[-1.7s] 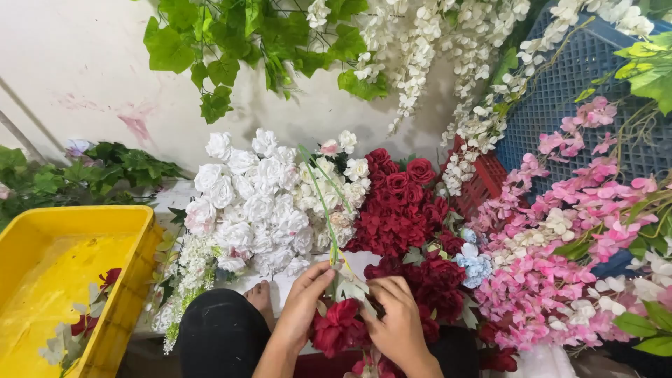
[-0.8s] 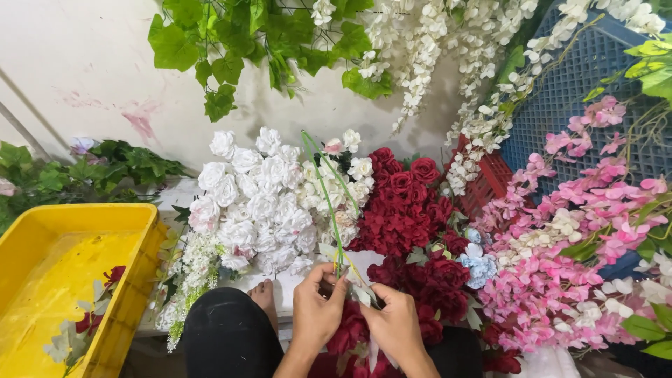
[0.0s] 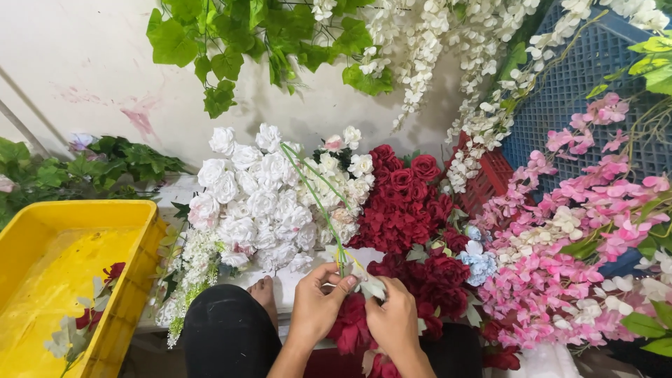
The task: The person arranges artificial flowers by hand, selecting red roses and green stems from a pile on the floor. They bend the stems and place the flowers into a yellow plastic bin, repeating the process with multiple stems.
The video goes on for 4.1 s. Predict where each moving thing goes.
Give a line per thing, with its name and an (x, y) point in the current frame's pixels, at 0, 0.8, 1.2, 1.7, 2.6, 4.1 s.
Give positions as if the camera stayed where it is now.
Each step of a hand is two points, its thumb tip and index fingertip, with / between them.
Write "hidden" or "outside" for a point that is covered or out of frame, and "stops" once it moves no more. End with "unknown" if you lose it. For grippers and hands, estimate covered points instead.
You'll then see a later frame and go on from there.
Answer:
left hand: (353, 282)/(348, 270) (354, 289)/(355, 281) (351, 283)/(348, 287) (352, 285)/(347, 292) (343, 291)/(351, 289) (349, 289)/(351, 281)
right hand: (373, 298)/(370, 279) (375, 296)/(374, 280) (363, 303)/(362, 292) (368, 297)/(366, 302) (364, 306)/(358, 293) (361, 299)/(360, 295)

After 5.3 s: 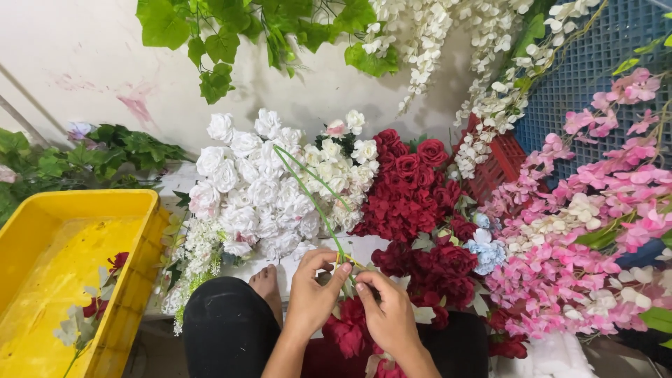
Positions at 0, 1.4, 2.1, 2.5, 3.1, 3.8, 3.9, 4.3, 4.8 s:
red artificial flower sprig with bent green stem: (344, 265) (332, 258) (333, 260) (339, 263) (340, 263) (337, 260) (338, 259) (333, 253) (332, 256)
left hand: (347, 270)/(344, 263) (338, 265)/(330, 265) (338, 264)/(333, 262) (345, 273)/(345, 270) (340, 271)/(345, 271) (341, 264)/(339, 264) (341, 265)/(340, 263) (337, 262)/(336, 261) (342, 264)/(339, 258)

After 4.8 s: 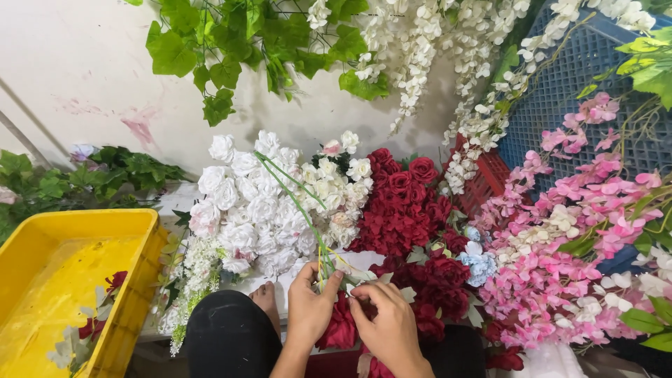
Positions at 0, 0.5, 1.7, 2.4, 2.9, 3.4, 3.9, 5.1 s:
red artificial flower sprig with bent green stem: (328, 269) (327, 271) (333, 271) (334, 275) (331, 278) (350, 285) stops
left hand: (337, 277)/(334, 271) (336, 279)/(331, 274) (338, 275)/(342, 281) (334, 275)/(330, 273) (332, 277)/(330, 270) (352, 288)/(359, 290) (352, 290)/(358, 298) (350, 296)/(366, 280)
right hand: (354, 303)/(355, 295) (354, 298)/(359, 301) (354, 296)/(360, 290) (348, 311)/(352, 308) (365, 297)/(361, 296) (356, 263)/(356, 268) (363, 265)/(361, 277) (375, 258)/(370, 257)

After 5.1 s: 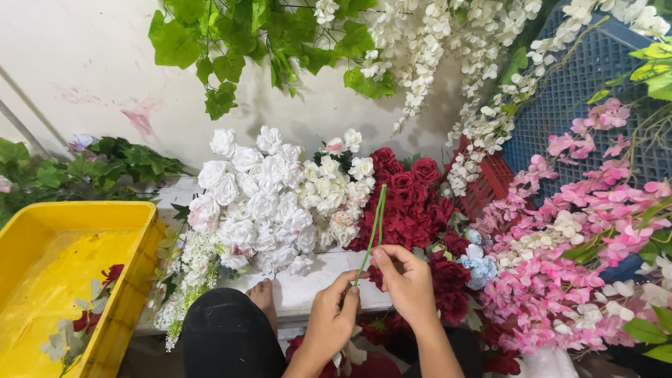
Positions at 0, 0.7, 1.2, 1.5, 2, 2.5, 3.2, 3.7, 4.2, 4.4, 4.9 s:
left hand: (353, 293)/(369, 277) (355, 287)/(361, 298) (354, 288)/(359, 302) (353, 286)/(358, 299) (349, 285)/(355, 298) (351, 292)/(357, 295) (348, 281)/(356, 285) (357, 285)/(352, 277) (339, 269)/(338, 261) (341, 270)/(341, 262) (345, 271)/(346, 268)
right hand: (378, 255)/(373, 254) (370, 271)/(360, 250) (367, 275)/(364, 259) (365, 270)/(366, 259) (374, 261)/(366, 258) (374, 248)/(366, 262) (354, 267)/(352, 262) (381, 250)/(374, 243) (352, 283)/(348, 278) (352, 287)/(349, 267) (354, 287)/(350, 271)

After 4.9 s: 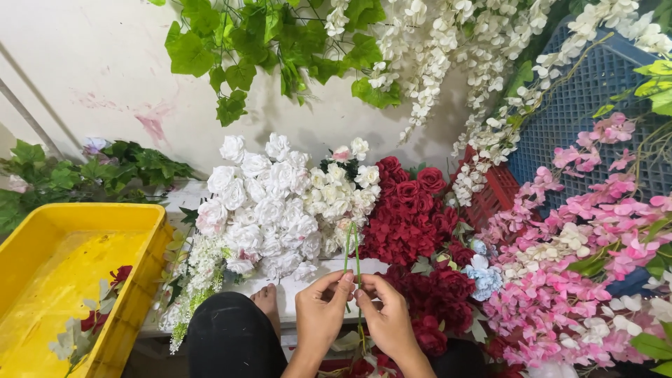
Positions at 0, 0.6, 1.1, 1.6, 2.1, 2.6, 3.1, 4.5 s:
red artificial flower sprig with bent green stem: (359, 299) (352, 302) (350, 301) (352, 301) (352, 300) (347, 301) (341, 303) (349, 304)
right hand: (358, 296)/(355, 280) (359, 296)/(356, 293) (348, 307)/(351, 295) (348, 306)/(352, 290) (352, 302)/(351, 290) (348, 302)/(345, 292) (340, 296)/(333, 291) (348, 311)/(346, 299)

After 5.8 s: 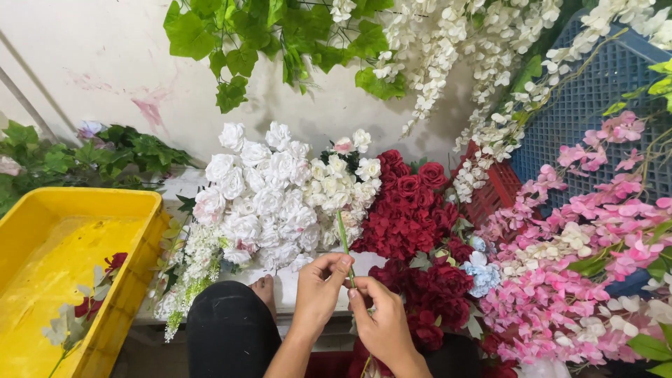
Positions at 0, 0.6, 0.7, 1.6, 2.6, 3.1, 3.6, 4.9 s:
red artificial flower sprig with bent green stem: (353, 290) (349, 293) (348, 295) (348, 296) (347, 300) (343, 304) stops
left hand: (348, 261)/(354, 262) (345, 266)/(349, 255) (343, 263)/(347, 258) (344, 264)/(347, 257) (348, 269)/(351, 262) (330, 249)/(343, 246) (339, 260)/(347, 264) (334, 259)/(344, 265)

